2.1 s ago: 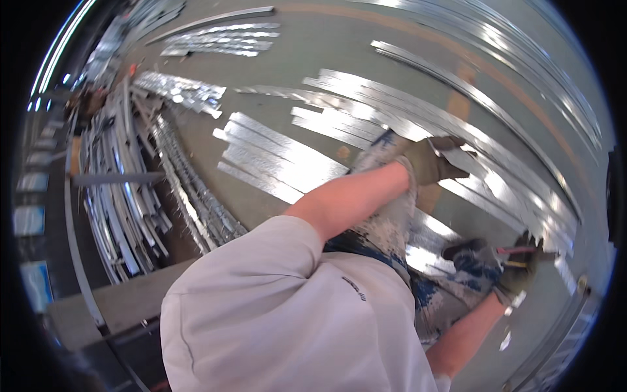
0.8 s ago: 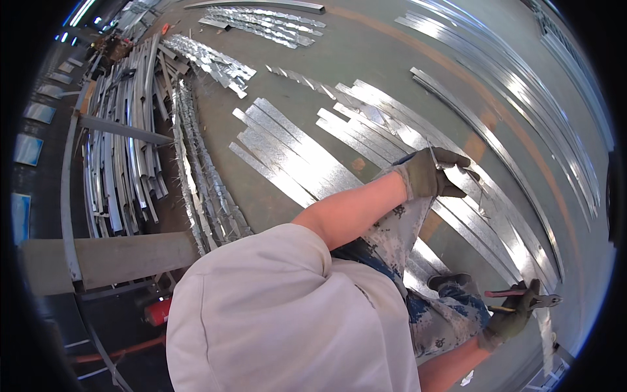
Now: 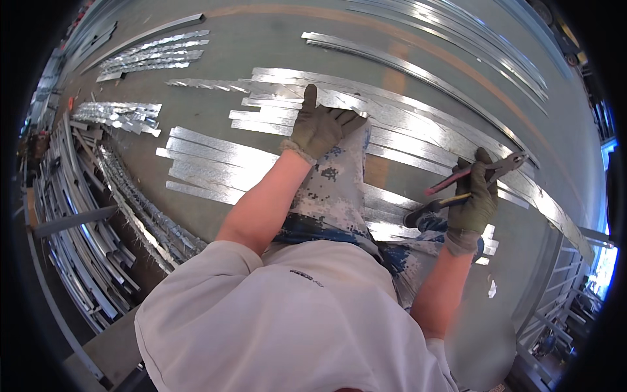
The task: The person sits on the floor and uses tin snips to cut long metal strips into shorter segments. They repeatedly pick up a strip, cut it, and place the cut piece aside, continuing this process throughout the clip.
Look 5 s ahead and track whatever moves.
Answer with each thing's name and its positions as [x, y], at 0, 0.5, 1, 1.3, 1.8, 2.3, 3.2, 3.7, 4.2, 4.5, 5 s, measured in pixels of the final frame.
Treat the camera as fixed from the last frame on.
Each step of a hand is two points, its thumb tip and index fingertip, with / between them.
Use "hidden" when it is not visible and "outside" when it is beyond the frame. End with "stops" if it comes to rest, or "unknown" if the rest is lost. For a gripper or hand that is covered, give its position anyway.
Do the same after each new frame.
pliers with red and yellow-blue handles: [480, 176] [475, 182] [463, 201] [438, 205] [406, 192] [411, 188] [414, 181] [416, 176] [420, 173] [417, 178] [407, 173]
long notched galvanized metal strip: [367, 110] [397, 121] [398, 129] [398, 129] [400, 130] [402, 130] [408, 132] [410, 133] [412, 132] [409, 130] [405, 129]
left hand: [309, 86]/[348, 89] [393, 109]/[411, 115] [395, 112]/[411, 121] [395, 112]/[409, 119] [396, 112]/[410, 119] [399, 113]/[413, 120] [403, 117]/[414, 121] [406, 119]/[417, 123] [406, 117]/[417, 121] [401, 114]/[415, 120] [401, 115]/[412, 121]
right hand: [481, 163]/[482, 153] [478, 166]/[476, 155] [476, 189]/[467, 174] [434, 205]/[431, 184] [391, 199]/[393, 193] [392, 191]/[397, 190] [396, 195]/[413, 181] [399, 196]/[417, 188] [405, 194]/[422, 185] [405, 201]/[419, 191] [392, 187]/[400, 181]

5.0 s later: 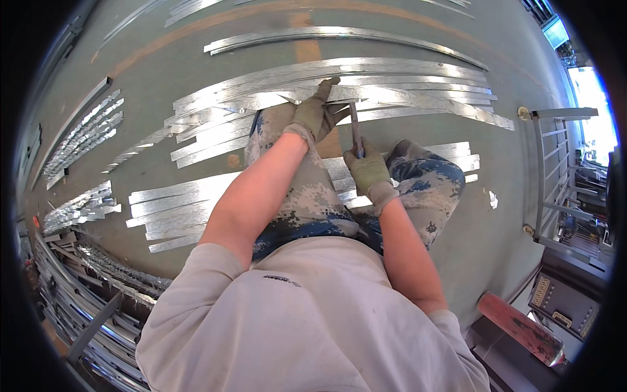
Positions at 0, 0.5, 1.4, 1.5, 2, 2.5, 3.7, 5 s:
pliers with red and yellow-blue handles: [357, 133] [354, 133] [354, 133] [354, 133] [354, 142] [354, 143] [364, 147] [363, 148]
long notched galvanized metal strip: [334, 93] [332, 93] [328, 93] [329, 92] [328, 94] [328, 93] [326, 91] [315, 99]
left hand: [324, 81]/[339, 82] [323, 82]/[336, 81] [317, 79]/[333, 80] [317, 79]/[333, 80] [314, 82]/[330, 81] [313, 82]/[330, 79] [306, 80]/[324, 78] [329, 85]/[347, 87]
right hand: [347, 154]/[354, 144] [343, 149]/[349, 141] [346, 153]/[347, 143] [346, 154]/[346, 144] [345, 160]/[336, 147] [349, 159]/[335, 147] [373, 164]/[337, 147] [361, 153]/[339, 152]

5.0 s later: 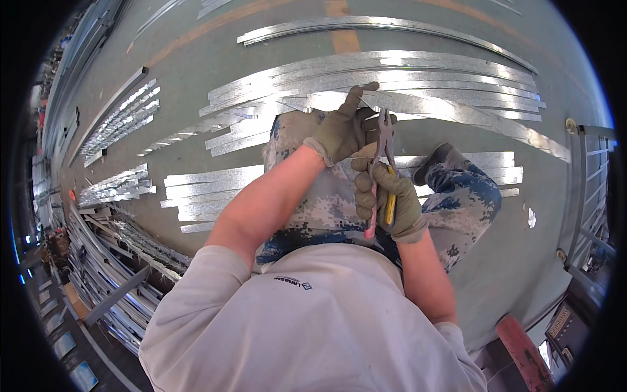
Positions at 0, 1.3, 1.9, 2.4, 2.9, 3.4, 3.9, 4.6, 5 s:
pliers with red and yellow-blue handles: [383, 162] [390, 171] [413, 160] [414, 157] [414, 153] [416, 143] [419, 135] [426, 131] [420, 143]
long notched galvanized metal strip: [338, 101] [330, 94] [358, 96] [361, 97] [361, 97] [361, 96] [366, 95] [371, 89] [364, 90]
left hand: [352, 86]/[375, 88] [327, 78]/[347, 78] [335, 84]/[350, 78] [339, 86]/[351, 80] [337, 85]/[350, 81] [339, 84]/[352, 79] [351, 82]/[363, 78] [351, 79]/[364, 74] [343, 79]/[356, 74]
right hand: [380, 167]/[358, 164] [376, 198]/[376, 168] [393, 181]/[404, 158] [397, 175]/[400, 163] [394, 172]/[404, 148] [402, 167]/[410, 148] [407, 165]/[420, 152] [410, 158]/[436, 142] [405, 162]/[420, 149]

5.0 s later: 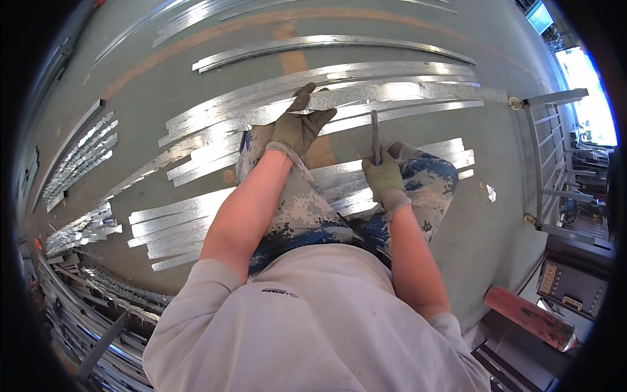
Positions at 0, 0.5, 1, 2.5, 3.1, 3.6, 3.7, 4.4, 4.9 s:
pliers with red and yellow-blue handles: [376, 140] [362, 140] [359, 137] [360, 142] [368, 145] [363, 154] [365, 154] [368, 147] [374, 139]
long notched galvanized metal strip: [321, 99] [316, 101] [316, 102] [314, 105] [309, 107] [314, 102] stops
left hand: [303, 91]/[313, 86] [299, 93]/[307, 88] [300, 95]/[305, 88] [288, 97]/[298, 90] [279, 102]/[289, 89] [285, 99]/[296, 89] [289, 98]/[296, 88] stops
right hand: [366, 159]/[377, 146] [350, 155]/[354, 149] [350, 153]/[354, 142] [355, 162]/[347, 152] [376, 168]/[347, 158] [357, 169]/[343, 156] [360, 168]/[348, 154] [360, 166]/[355, 150] [370, 157]/[376, 140]

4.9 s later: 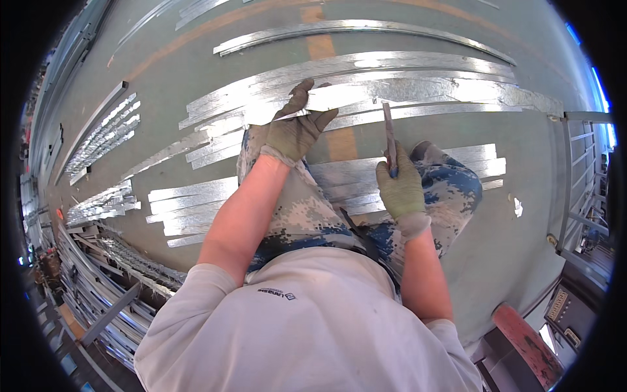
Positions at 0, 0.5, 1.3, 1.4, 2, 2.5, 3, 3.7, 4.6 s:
pliers with red and yellow-blue handles: [391, 143] [393, 140] [397, 140] [396, 140] [399, 138] [401, 137] [395, 137] [387, 131] [396, 131]
left hand: [297, 90]/[310, 82] [301, 88]/[314, 81] [305, 89]/[316, 80] [305, 89]/[316, 80] [304, 88]/[317, 79] [305, 88]/[318, 81] [306, 89]/[319, 80] [311, 88]/[324, 82] [315, 88]/[325, 80]
right hand: [383, 163]/[394, 143] [387, 160]/[405, 141] [391, 160]/[412, 142] [391, 160]/[412, 142] [394, 158]/[416, 142] [395, 159]/[416, 140] [384, 157]/[404, 138] [380, 160]/[393, 146] [399, 159]/[408, 145]

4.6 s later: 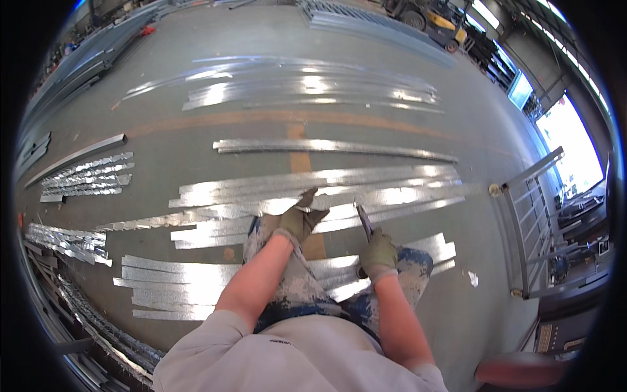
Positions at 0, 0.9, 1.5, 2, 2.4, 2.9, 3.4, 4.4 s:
pliers with red and yellow-blue handles: [365, 225] [442, 210] [424, 201] [389, 186] [394, 194] [387, 208] [363, 259] [343, 246]
long notched galvanized metal strip: [317, 202] [304, 206] [287, 202] [269, 196] [288, 199] [297, 205] [303, 207] [302, 208]
left hand: [309, 194]/[315, 189] [306, 199]/[312, 191] [274, 197]/[284, 189] [228, 207]/[248, 196] [270, 216]/[296, 207] [302, 199]/[315, 192] [305, 199]/[319, 195] [308, 198]/[320, 194]
right hand: [368, 245]/[374, 235] [456, 204]/[450, 191] [416, 201]/[420, 180] [386, 176]/[381, 163] [389, 183]/[382, 171] [386, 193]/[377, 189] [354, 266]/[352, 247] [337, 266]/[347, 249]

